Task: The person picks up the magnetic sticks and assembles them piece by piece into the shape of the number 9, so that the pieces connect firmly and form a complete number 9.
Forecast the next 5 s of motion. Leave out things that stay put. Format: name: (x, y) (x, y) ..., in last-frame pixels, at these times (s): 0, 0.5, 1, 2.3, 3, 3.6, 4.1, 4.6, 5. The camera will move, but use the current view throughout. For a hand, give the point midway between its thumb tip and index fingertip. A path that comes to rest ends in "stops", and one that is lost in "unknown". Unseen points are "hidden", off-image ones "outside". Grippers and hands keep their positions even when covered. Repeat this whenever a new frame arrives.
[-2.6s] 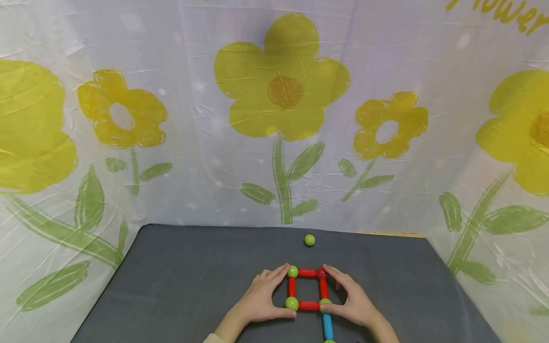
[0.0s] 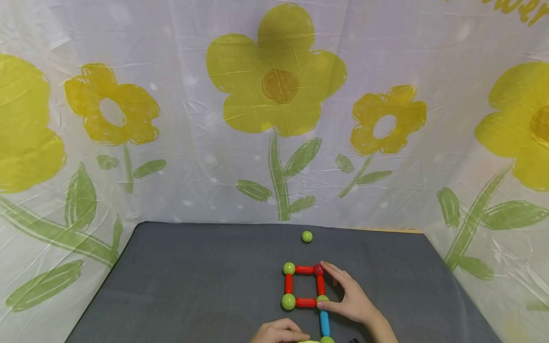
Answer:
green magnetic ball: (307, 237) (307, 237) (307, 237) (307, 237) (307, 237) (308, 235) (303, 245) (287, 287) (282, 322)
left hand: (301, 339) (299, 341) (299, 342) (291, 275) (301, 231) (304, 233) (301, 242) (286, 283) (281, 318)

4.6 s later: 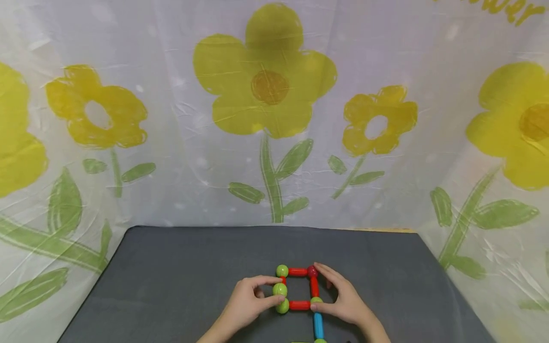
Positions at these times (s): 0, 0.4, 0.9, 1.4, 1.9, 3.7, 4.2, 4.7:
green magnetic ball: (280, 291) (275, 327) (280, 340) (280, 341) (280, 340) (282, 341) (281, 340) (280, 335)
left hand: (279, 286) (275, 323) (274, 334) (276, 335) (276, 335) (275, 323) (275, 283) (272, 277)
right hand: (305, 279) (305, 279) (306, 278) (304, 314) (299, 341) (312, 280) (307, 279) (309, 276)

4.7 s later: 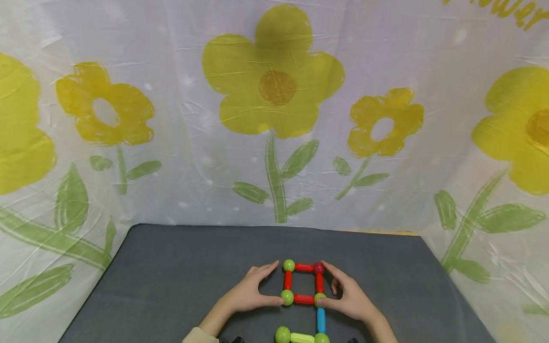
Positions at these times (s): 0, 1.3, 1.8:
left hand: (275, 277) (280, 332) unknown

